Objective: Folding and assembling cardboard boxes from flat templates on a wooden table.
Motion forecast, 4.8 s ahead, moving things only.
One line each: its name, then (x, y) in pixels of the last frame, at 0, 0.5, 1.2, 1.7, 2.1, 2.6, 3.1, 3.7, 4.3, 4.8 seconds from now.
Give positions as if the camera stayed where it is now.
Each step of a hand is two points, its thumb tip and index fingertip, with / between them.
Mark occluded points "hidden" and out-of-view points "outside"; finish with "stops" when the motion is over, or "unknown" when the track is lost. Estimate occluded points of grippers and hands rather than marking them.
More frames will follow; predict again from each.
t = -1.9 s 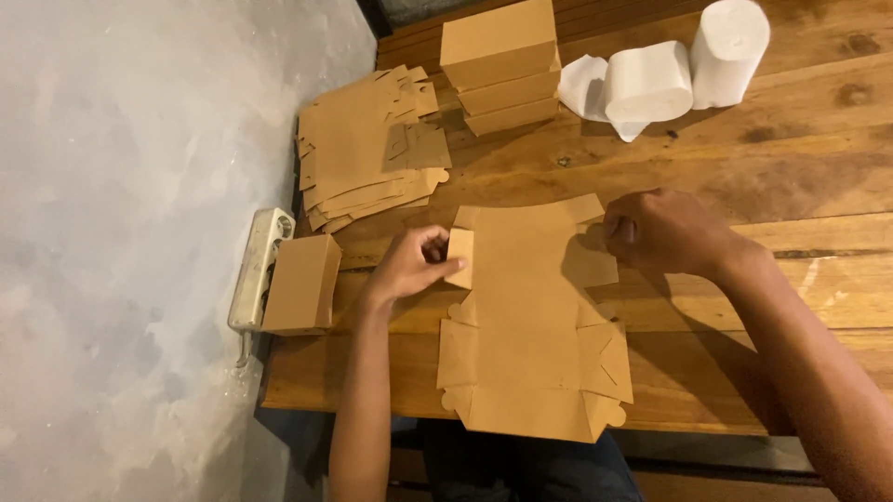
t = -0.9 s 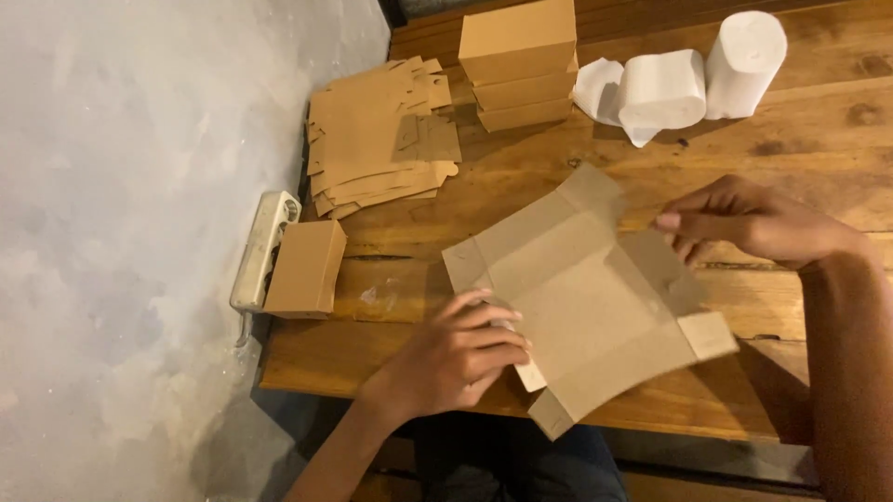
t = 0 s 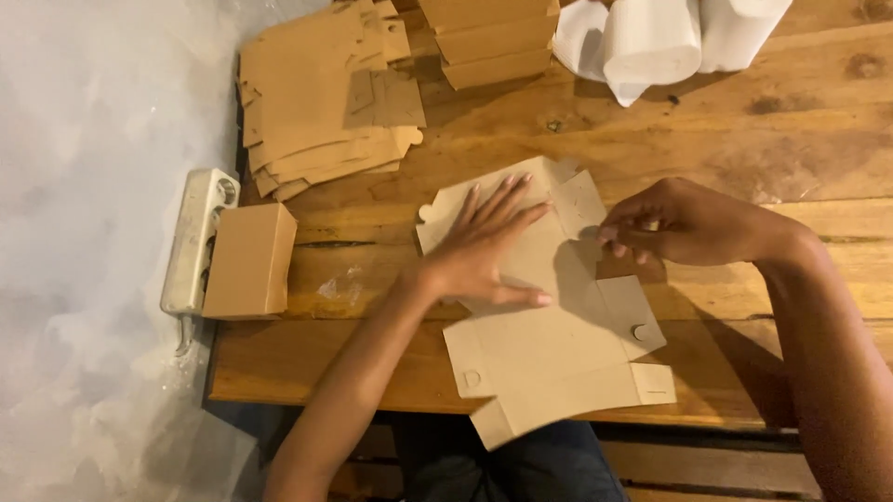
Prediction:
flat cardboard box template: (537, 296) (521, 291) (514, 292) stops
left hand: (547, 305)/(551, 203) (547, 272)/(525, 173) (548, 275)/(525, 173) (548, 268)/(524, 173) (546, 270)/(525, 174) (545, 274)/(525, 174) (544, 275)/(526, 174) (544, 275)/(526, 174) (516, 233)/(507, 166) (416, 298)/(411, 292)
right hand: (613, 240)/(599, 250) (581, 267)/(577, 234) (565, 276)/(560, 159) (561, 265)/(555, 163) (566, 297)/(558, 167) (553, 258)/(562, 163) (565, 280)/(559, 166) (561, 282)/(558, 167) (558, 274)/(561, 166) (564, 288)/(553, 173)

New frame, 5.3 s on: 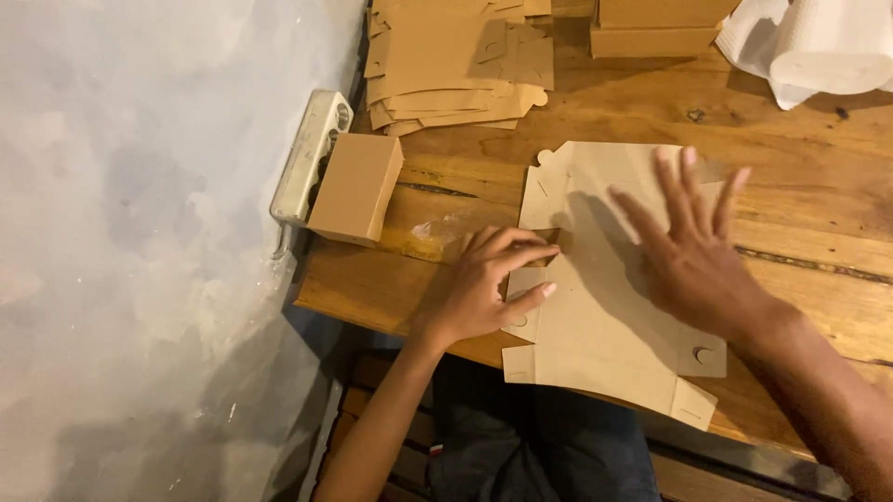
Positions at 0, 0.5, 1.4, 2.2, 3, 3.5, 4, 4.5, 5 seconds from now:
left hand: (550, 292)/(556, 252) (548, 235)/(559, 223) (555, 254)/(554, 219) (553, 252)/(560, 211) (566, 241)/(561, 209) (564, 250)/(561, 209) (560, 249)/(561, 207) (559, 241)/(563, 206) (551, 262)/(563, 209)
right hand: (638, 251)/(608, 186) (624, 274)/(578, 245) (625, 275)/(570, 259) (608, 270)/(570, 255) (610, 260)/(579, 257) (615, 255)/(581, 253) (604, 263)/(579, 255) stops

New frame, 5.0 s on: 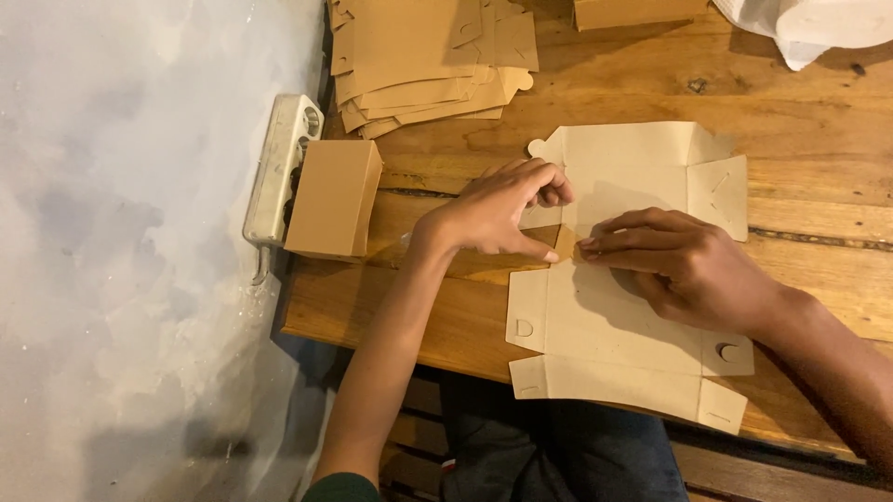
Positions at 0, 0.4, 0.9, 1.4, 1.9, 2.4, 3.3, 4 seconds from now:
flat cardboard box template: (625, 262) (626, 263) (626, 268) (626, 267) (669, 204) (642, 231) (638, 240) (642, 239)
left hand: (555, 265)/(563, 206) (563, 231)/(562, 202) (561, 261)/(566, 209) (541, 235)/(576, 226) (576, 197)/(562, 182) (553, 181)/(517, 154) (642, 307)/(672, 211) (649, 314)/(670, 218)
right hand: (617, 261)/(585, 255) (614, 264)/(588, 258) (768, 188)/(715, 177) (730, 256)/(688, 241) (751, 170)/(803, 213) (713, 218)/(723, 224) (700, 232)/(704, 172) (686, 213)/(706, 137)

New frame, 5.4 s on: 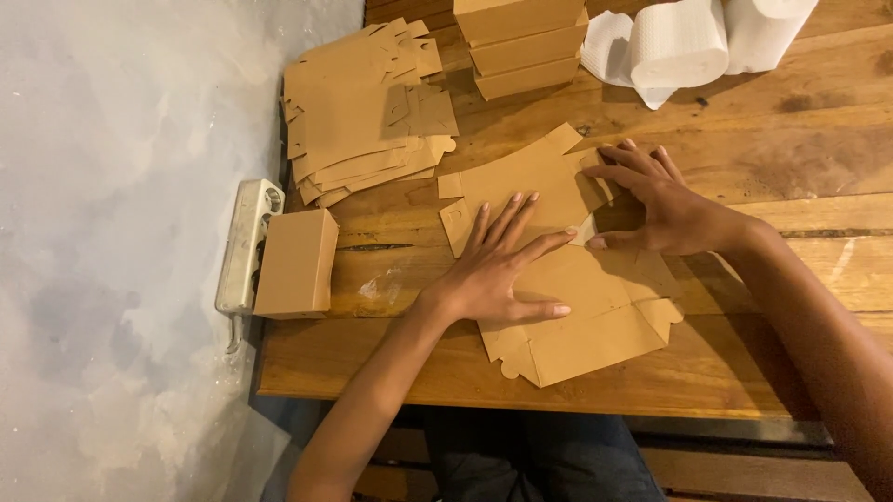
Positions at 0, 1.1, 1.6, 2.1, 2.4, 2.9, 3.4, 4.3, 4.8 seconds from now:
flat cardboard box template: (555, 258) (550, 259) (543, 261) stops
left hand: (565, 313)/(574, 233) (478, 306)/(466, 271) (479, 298)/(473, 278) (484, 308)/(471, 282) (483, 304)/(477, 273) (480, 305)/(472, 282) (474, 288)/(473, 285) (488, 259)/(487, 236) (505, 285)/(484, 233)
right hand: (595, 249)/(580, 174) (571, 270)/(524, 244) (544, 276)/(510, 238) (543, 276)/(509, 239) (544, 276)/(510, 239) (544, 275)/(510, 238) (545, 276)/(511, 239) (541, 277)/(515, 261) (541, 277)/(517, 257)

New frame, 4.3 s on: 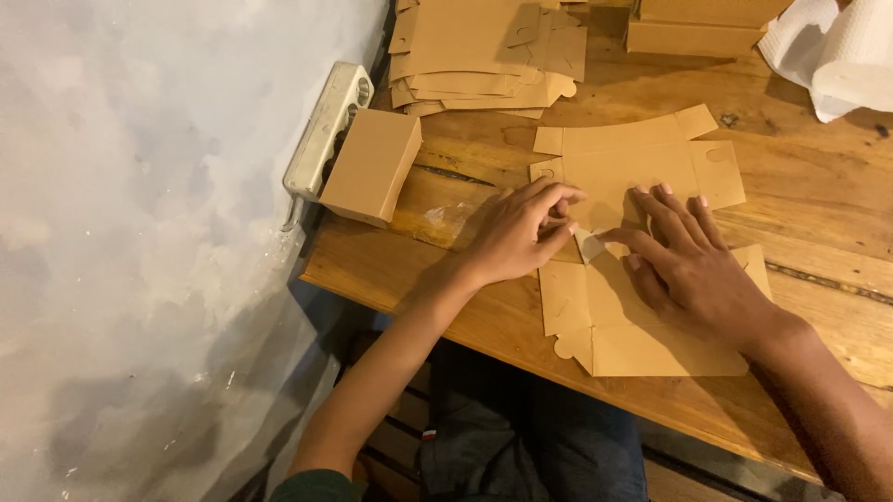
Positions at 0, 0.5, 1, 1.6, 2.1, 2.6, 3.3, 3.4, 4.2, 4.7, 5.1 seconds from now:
flat cardboard box template: (638, 247) (637, 245) (641, 244) (641, 241) (643, 237) (640, 238) (639, 245) (639, 244) (637, 249) (670, 276) (627, 239)
left hand: (573, 226)/(582, 202) (586, 259)/(583, 197) (575, 223)/(580, 192) (586, 254)/(586, 197) (586, 223)/(587, 197) (591, 252)/(592, 206) (585, 251)/(587, 211) (586, 257)/(588, 212) (569, 255)/(577, 244) (553, 249)/(560, 210) (555, 231)/(548, 220)
right hand: (631, 263)/(606, 238) (631, 263)/(610, 234) (632, 263)/(613, 234) (630, 257)/(618, 236) (632, 253)/(629, 236) (628, 256)/(625, 230) (630, 261)/(619, 232) (632, 262)/(616, 231) (724, 254)/(696, 216) (774, 259)/(749, 248) (708, 243)/(712, 254)

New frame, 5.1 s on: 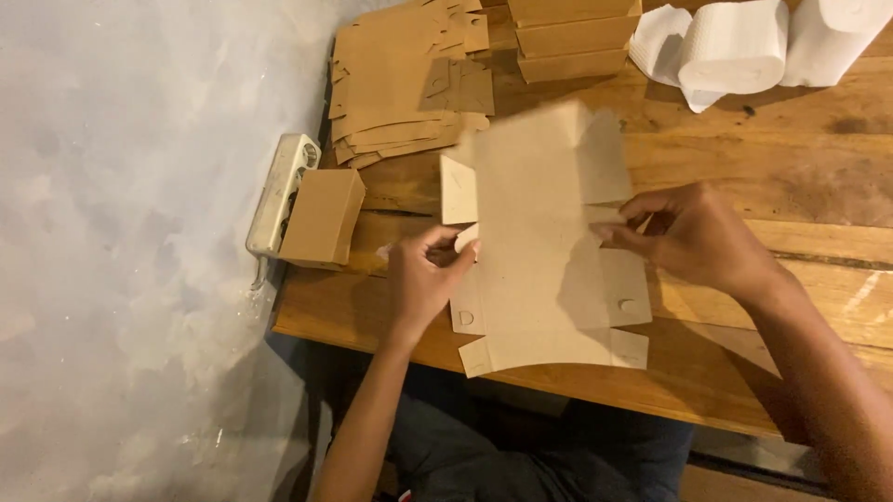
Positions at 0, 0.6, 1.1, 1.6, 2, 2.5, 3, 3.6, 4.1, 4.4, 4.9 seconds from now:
flat cardboard box template: (537, 244) (542, 269) (544, 271) (533, 292) (537, 299) stops
left hand: (476, 249)/(470, 240) (522, 273)/(494, 240) (570, 276)/(578, 218) (569, 212)/(568, 192) (564, 246)/(560, 159) (566, 264)/(555, 158) (566, 263)/(556, 159) (565, 263)/(556, 160) (566, 263)/(557, 159) (565, 263)/(559, 163) (555, 273)/(558, 160)
right hand: (602, 235)/(611, 244) (606, 238)/(612, 234) (647, 211)/(630, 196) (605, 243)/(599, 215) (589, 259)/(588, 171) (578, 255)/(595, 165) (586, 221)/(595, 169) (581, 279)/(594, 168) (577, 239)/(598, 165) (578, 222)/(602, 164) (580, 279)/(593, 168)

